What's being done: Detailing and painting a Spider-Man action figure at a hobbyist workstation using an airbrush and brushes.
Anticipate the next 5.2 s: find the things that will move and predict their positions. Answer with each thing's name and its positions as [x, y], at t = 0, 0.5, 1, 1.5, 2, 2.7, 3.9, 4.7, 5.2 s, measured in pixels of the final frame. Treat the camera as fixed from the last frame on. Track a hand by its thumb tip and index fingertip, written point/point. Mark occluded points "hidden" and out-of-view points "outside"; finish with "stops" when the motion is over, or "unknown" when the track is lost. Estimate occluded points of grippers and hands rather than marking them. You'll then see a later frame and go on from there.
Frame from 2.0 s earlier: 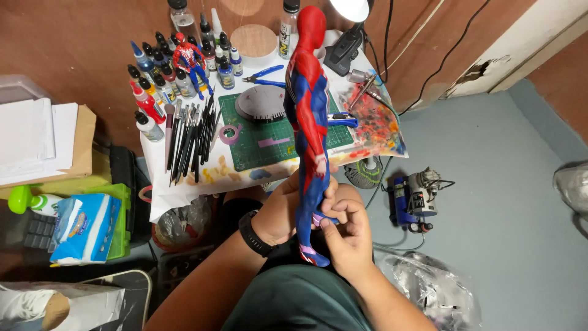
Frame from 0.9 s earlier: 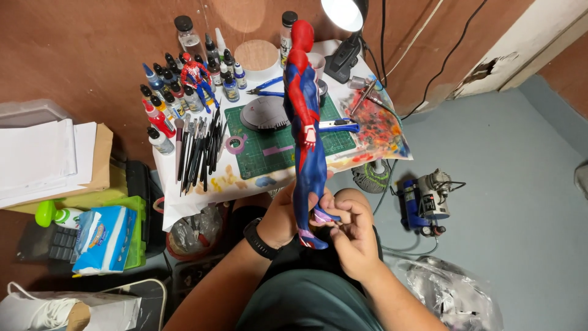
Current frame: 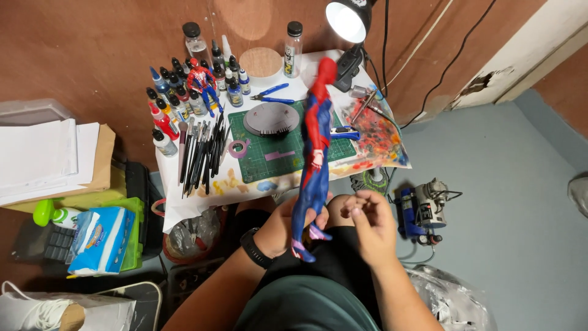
large Spider-Man figure: [315, 158] [340, 222] [343, 230] [335, 235] [335, 235] [354, 221] [324, 240] stops
left hand: [321, 207]/[323, 213] [300, 260]/[313, 259] [295, 253]/[309, 258] [289, 245]/[285, 254] [287, 245]/[281, 253] [266, 216]/[291, 216] [270, 255]/[265, 247] [260, 280]/[267, 285] [259, 279]/[266, 284]
right hand: [356, 209]/[360, 192] [436, 210]/[439, 183] [385, 223]/[383, 212] [380, 230]/[384, 216] [380, 231]/[383, 218] [403, 228]/[412, 214] [308, 159]/[303, 157] [303, 151]/[301, 152] [299, 150]/[303, 151]

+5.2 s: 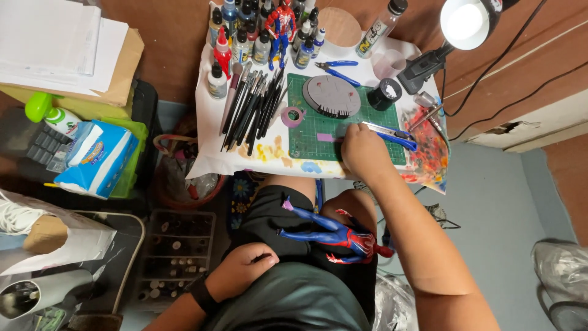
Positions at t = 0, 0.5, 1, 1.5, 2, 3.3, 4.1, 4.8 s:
left hand: [273, 258]/[278, 265] [270, 255]/[276, 264] [265, 257]/[272, 263] [259, 253]/[267, 261] [257, 251]/[266, 260] [345, 139]/[340, 142] [347, 137]/[344, 141] [350, 127]/[347, 128]
right hand: [349, 139]/[353, 142] [354, 140]/[348, 139] [349, 142]/[353, 141] [356, 136]/[352, 139] [350, 141]/[355, 142] [364, 138]/[364, 137] stops

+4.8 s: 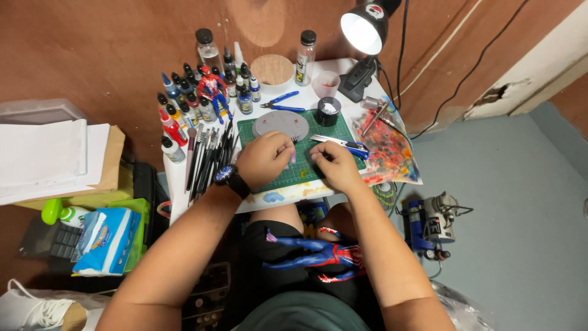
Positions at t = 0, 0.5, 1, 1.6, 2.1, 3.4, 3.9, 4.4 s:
large Spider-Man figure: [329, 253] [329, 253] [329, 253] [313, 258] [317, 255] [277, 275] [269, 306] [269, 313]
small purple masking tape strip: [293, 156] [294, 171] [298, 188] hidden hidden [350, 178] [322, 221] [319, 224]
left hand: [292, 150]/[291, 151] [285, 166]/[288, 165] [269, 183]/[270, 184] [270, 278]/[278, 272] [278, 265]/[284, 258] [293, 219]/[312, 211] [299, 253]/[316, 238] [297, 259]/[313, 243]
right hand: [314, 155]/[312, 153] [297, 172]/[298, 173] [300, 187]/[299, 190] [304, 246]/[292, 219] [305, 244]/[299, 213] [349, 186]/[348, 183] [323, 217]/[327, 226] [320, 222]/[325, 229]

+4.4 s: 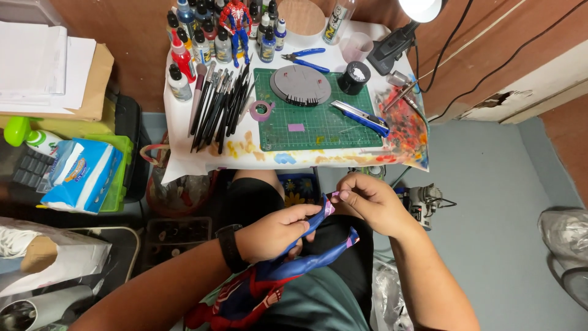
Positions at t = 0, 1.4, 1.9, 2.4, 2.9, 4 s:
right hand: [339, 193]/[341, 201] [326, 210]/[324, 212] [329, 212]/[324, 213] [325, 213]/[322, 212] [325, 217]/[321, 212] [322, 231]/[320, 203]

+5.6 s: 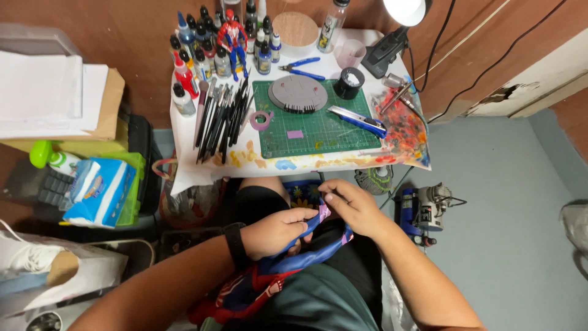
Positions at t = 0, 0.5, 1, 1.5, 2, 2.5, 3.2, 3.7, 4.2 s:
large Spider-Man figure: [263, 269] [264, 254] [247, 252] [225, 250] [234, 244] [232, 246] [212, 236] [217, 239] [221, 237]
left hand: [305, 227]/[315, 217] [297, 199]/[314, 182] [267, 193]/[281, 175] [237, 191]/[253, 178] [248, 179]/[257, 166] [248, 182]/[257, 170] [259, 212]/[267, 184] [254, 216]/[265, 190] [260, 221]/[265, 191]
right hand: [328, 193]/[321, 187] [324, 203]/[318, 205] [312, 173]/[310, 173] [308, 130]/[302, 128] [304, 136]/[303, 133] [299, 134]/[299, 132] [309, 126]/[305, 128] [303, 130]/[303, 136] [306, 128]/[309, 133]

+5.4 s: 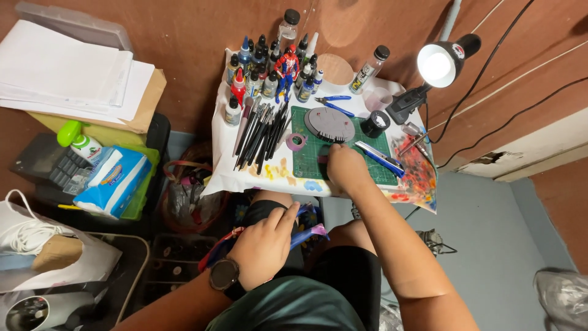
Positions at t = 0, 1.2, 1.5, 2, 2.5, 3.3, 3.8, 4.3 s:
large Spider-Man figure: [250, 244] [250, 258] [244, 267] [243, 269] [242, 268] [240, 270] [241, 270] [256, 285]
small purple masking tape strip: [322, 158] [322, 158] [322, 158] [322, 158] [323, 159] [323, 160] [323, 155] [312, 204]
left hand: [287, 232]/[297, 205] [276, 221]/[285, 195] [276, 210]/[282, 190] [270, 211]/[278, 196] [269, 213]/[278, 196] [270, 213]/[279, 202] [269, 214]/[280, 201] [298, 232]/[308, 239]
right hand: [337, 163]/[337, 158] [327, 162]/[333, 160] [324, 164]/[329, 162] [331, 156]/[331, 155] [327, 161]/[330, 157] [330, 158]/[332, 157] [331, 157]/[330, 157] [313, 204]/[320, 200]

